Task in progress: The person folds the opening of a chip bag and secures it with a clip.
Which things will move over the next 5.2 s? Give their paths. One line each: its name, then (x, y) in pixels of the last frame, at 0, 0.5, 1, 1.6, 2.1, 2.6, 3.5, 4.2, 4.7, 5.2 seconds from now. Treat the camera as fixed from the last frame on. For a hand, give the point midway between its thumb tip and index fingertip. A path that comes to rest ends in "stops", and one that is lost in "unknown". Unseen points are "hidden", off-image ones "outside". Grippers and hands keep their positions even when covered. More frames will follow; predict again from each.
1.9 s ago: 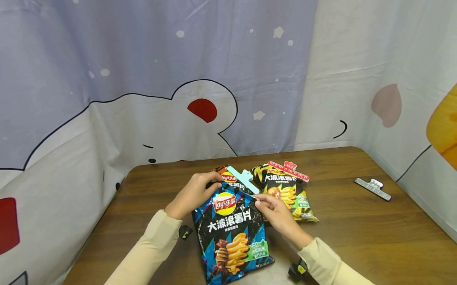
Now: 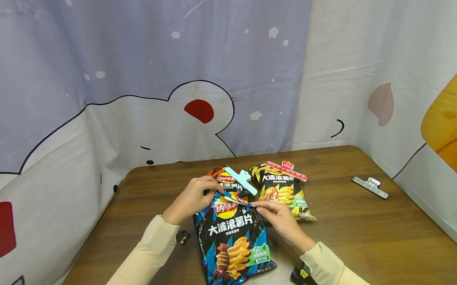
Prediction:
right hand: (252, 205) (253, 207) (254, 208) (254, 210) (253, 207) (252, 206) (254, 206) (275, 191) (293, 182) (310, 173)

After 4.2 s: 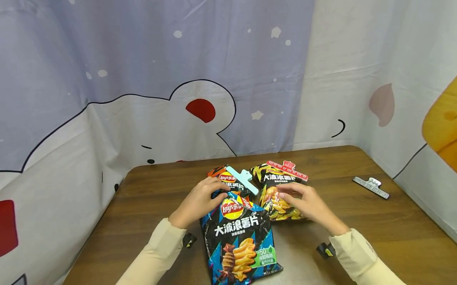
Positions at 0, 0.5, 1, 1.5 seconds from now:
right hand: (277, 191) (294, 181) (311, 173) (331, 169)

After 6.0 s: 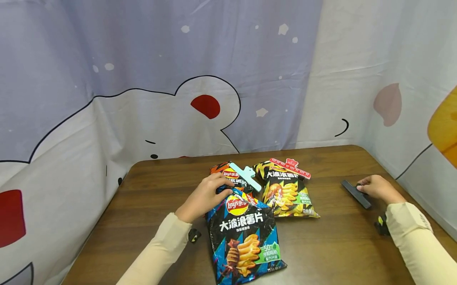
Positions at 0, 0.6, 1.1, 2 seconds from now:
black bag clip: hidden (331, 182) (314, 182) (284, 183)

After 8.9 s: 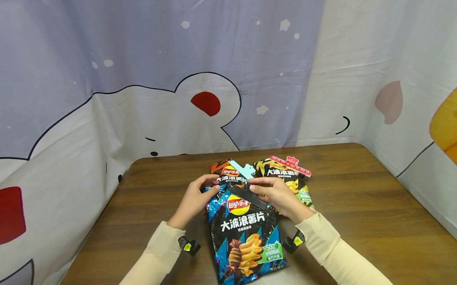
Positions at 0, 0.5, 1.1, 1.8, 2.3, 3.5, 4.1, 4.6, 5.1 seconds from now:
blue and black chip bag: (244, 233) (240, 230) (233, 228) (224, 228) (213, 227) (193, 218) (185, 214) (182, 210) (178, 207)
black bag clip: (249, 196) (245, 194) (240, 195) (231, 195) (221, 194) (202, 187) (194, 184) (191, 182) (189, 178)
left hand: (220, 181) (214, 183) (209, 184) (202, 184) (192, 183) (171, 176) (161, 173) (157, 172) (154, 170)
right hand: (248, 184) (245, 181) (242, 184) (241, 196) (231, 195) (213, 189) (207, 190) (205, 188) (202, 186)

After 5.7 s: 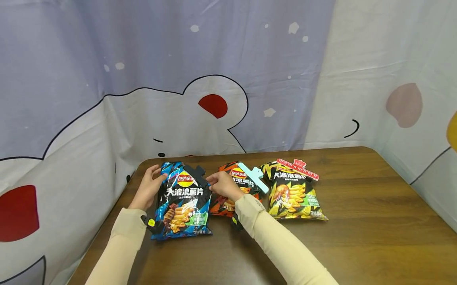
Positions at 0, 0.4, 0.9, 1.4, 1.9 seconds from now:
left hand: (163, 168) (163, 167) (166, 170) (170, 176) (174, 179)

